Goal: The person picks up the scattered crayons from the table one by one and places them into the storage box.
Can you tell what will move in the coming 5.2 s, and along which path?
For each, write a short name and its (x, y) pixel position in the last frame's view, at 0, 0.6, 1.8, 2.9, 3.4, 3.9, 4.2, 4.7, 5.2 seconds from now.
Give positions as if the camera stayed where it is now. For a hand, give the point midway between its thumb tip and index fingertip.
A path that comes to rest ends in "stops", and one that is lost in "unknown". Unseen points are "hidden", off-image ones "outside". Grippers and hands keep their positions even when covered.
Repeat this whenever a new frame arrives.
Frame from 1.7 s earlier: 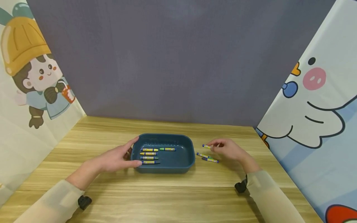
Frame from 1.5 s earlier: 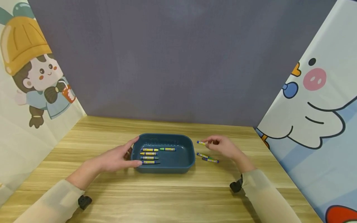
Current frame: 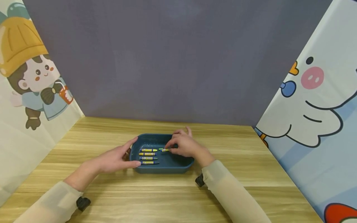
dark blue crayon with yellow wrapper: (210, 160) (210, 160) (210, 160) (209, 160) (212, 162) (208, 156) (199, 149) (175, 147) (167, 153)
right hand: (169, 151) (168, 154) (197, 141) (214, 161) (218, 164) (215, 158) (205, 151) (180, 149) (171, 154)

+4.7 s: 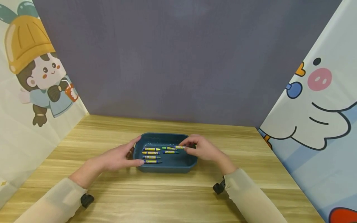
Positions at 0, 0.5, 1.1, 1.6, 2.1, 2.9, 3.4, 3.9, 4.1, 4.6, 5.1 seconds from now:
dark blue crayon with yellow wrapper: (178, 147) (170, 152) (169, 157) stops
green crayon with yellow wrapper: (206, 156) (206, 156) (206, 156) (206, 156) (206, 156) (206, 156) (206, 156) (207, 156) (208, 149) (197, 143) (177, 150)
right hand: (184, 149) (174, 153) (174, 158) (174, 158) (178, 144) (211, 154) (208, 158) (210, 157) (211, 152) (201, 145) (179, 151)

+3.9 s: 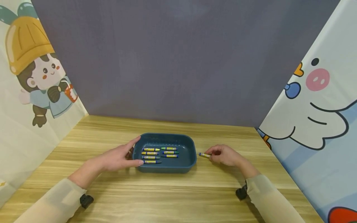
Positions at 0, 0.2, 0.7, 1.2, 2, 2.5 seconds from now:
green crayon with yellow wrapper: (206, 155) (207, 149) (197, 143) (177, 150) (171, 157) (170, 160)
right hand: (210, 157) (211, 152) (200, 146) (179, 151) (173, 158) (172, 162)

